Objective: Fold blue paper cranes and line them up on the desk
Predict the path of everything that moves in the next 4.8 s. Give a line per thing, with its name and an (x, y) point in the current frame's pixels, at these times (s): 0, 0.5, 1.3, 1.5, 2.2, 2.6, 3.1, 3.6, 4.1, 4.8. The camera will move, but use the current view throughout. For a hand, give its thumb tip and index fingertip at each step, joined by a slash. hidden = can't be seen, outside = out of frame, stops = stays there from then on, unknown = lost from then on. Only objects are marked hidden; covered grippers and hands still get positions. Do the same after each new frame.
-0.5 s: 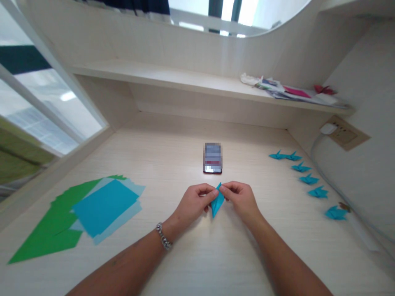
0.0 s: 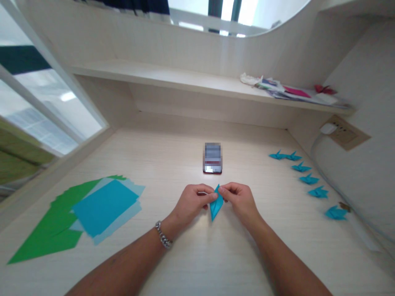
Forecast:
partly folded blue paper crane: (216, 203) (216, 205) (215, 207) (215, 206) (215, 189) (217, 188) (218, 187) (219, 185) (220, 185) (223, 183)
left hand: (218, 195)/(219, 199) (218, 197)/(217, 200) (219, 197)/(218, 201) (220, 194)/(219, 198) (215, 187)/(215, 183) (217, 191)/(216, 181) (219, 193)/(217, 182) (221, 193)/(218, 182) (221, 194)/(217, 181) (218, 196)/(219, 192)
right hand: (219, 190)/(218, 192) (218, 191)/(217, 190) (218, 192)/(217, 193) (219, 190)/(219, 192) (215, 191)/(215, 185) (217, 190)/(216, 185) (218, 188)/(217, 184) (219, 187)/(219, 183) (220, 186)/(220, 182) (223, 183)/(223, 179)

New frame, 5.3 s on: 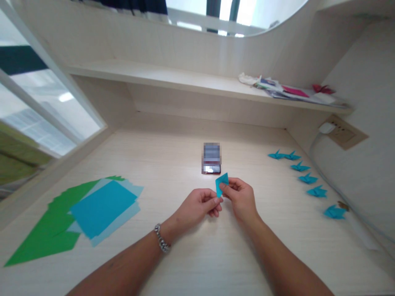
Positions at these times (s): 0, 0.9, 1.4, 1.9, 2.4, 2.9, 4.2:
partly folded blue paper crane: (222, 184) (214, 196) (213, 196) (216, 189) (221, 192) (216, 188) (221, 187)
left hand: (224, 201)/(221, 209) (212, 191)/(210, 188) (213, 191)/(212, 189) (218, 194)/(215, 192) (218, 200)/(215, 204) (217, 192)/(214, 197) (216, 190)/(217, 192)
right hand: (221, 185)/(222, 181) (218, 193)/(215, 187) (216, 194)/(215, 190) (218, 189)/(223, 186) (215, 192)/(216, 194) (218, 187)/(219, 195) (225, 180)/(223, 184)

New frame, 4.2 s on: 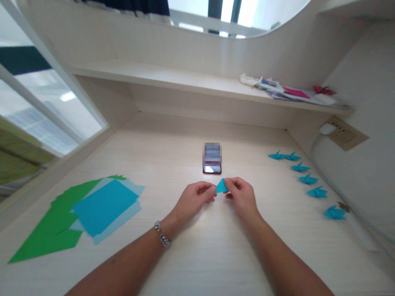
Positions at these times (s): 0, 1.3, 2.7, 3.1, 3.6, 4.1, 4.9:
partly folded blue paper crane: (222, 187) (215, 190) (213, 181) (213, 185) (215, 182) (214, 186) (214, 192)
left hand: (217, 190)/(218, 191) (213, 187)/(212, 181) (214, 187)/(215, 189) (214, 188)/(214, 187) (215, 190)/(214, 186) (214, 188)/(213, 185) (214, 189)/(214, 188)
right hand: (226, 180)/(224, 184) (218, 187)/(218, 188) (215, 191)/(214, 188) (216, 191)/(214, 188) (218, 192)/(213, 189) (220, 191)/(217, 189) (216, 190)/(216, 189)

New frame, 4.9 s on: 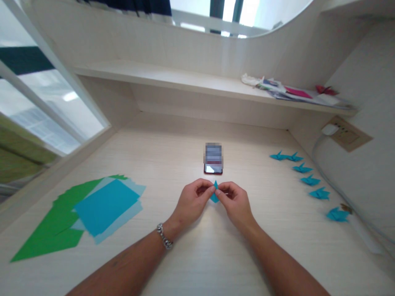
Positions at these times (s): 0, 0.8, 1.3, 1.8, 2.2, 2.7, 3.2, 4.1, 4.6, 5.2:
left hand: (215, 189)/(215, 189) (216, 189)/(217, 184) (216, 190)/(218, 184) (216, 191)/(219, 181) (218, 193)/(218, 181) (219, 194)/(219, 184) (216, 190)/(215, 187) (214, 187)/(214, 190) (216, 190)/(216, 193) (219, 196)/(218, 202)
right hand: (217, 191)/(217, 190) (218, 189)/(217, 187) (219, 187)/(219, 184) (219, 187)/(218, 183) (219, 187)/(222, 184) (219, 187)/(223, 185) (213, 195)/(215, 193) (214, 189)/(214, 194) (217, 187)/(218, 193) (218, 187)/(218, 191)

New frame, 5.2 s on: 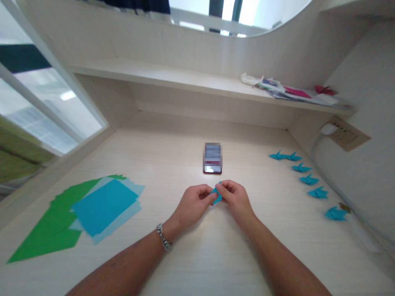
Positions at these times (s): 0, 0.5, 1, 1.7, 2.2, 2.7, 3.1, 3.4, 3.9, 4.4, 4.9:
partly folded blue paper crane: (216, 196) (217, 200) (215, 199) (212, 192) (214, 182) (214, 182) (215, 182) (216, 185) (215, 192) (214, 191) (214, 186)
left hand: (219, 196)/(217, 202) (220, 197)/(219, 204) (218, 193)/(217, 200) (213, 186)/(212, 190) (214, 188)/(212, 181) (214, 190)/(212, 180) (214, 190)/(215, 186) (216, 193)/(218, 190) (214, 192)/(210, 189) (215, 190)/(206, 183) (213, 188)/(208, 183)
right hand: (218, 187)/(217, 191) (218, 187)/(219, 191) (216, 187)/(217, 192) (213, 190)/(217, 197) (217, 188)/(217, 177) (216, 189)/(218, 179) (215, 192)/(219, 186) (219, 189)/(218, 188) (215, 193)/(221, 187) (216, 190)/(221, 184) (217, 188)/(220, 188)

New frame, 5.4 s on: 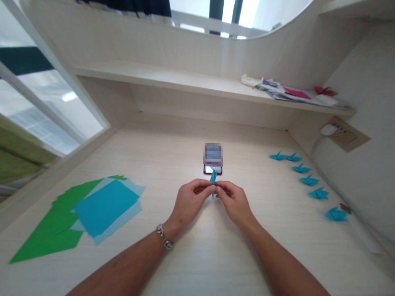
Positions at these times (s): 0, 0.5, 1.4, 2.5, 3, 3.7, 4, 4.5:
partly folded blue paper crane: (214, 182) (215, 186) (215, 189) (217, 193) (212, 188) (212, 189) (211, 188) (214, 190)
left hand: (214, 188)/(214, 185) (213, 188)/(211, 183) (214, 192)/(215, 189) (216, 191)/(212, 182) (214, 188)/(212, 185) (211, 184)/(209, 182) (206, 179)/(208, 175) (213, 187)/(212, 182)
right hand: (216, 189)/(213, 185) (218, 187)/(216, 184) (220, 187)/(218, 187) (216, 191)/(222, 182) (213, 197)/(217, 185) (218, 189)/(219, 186) stops

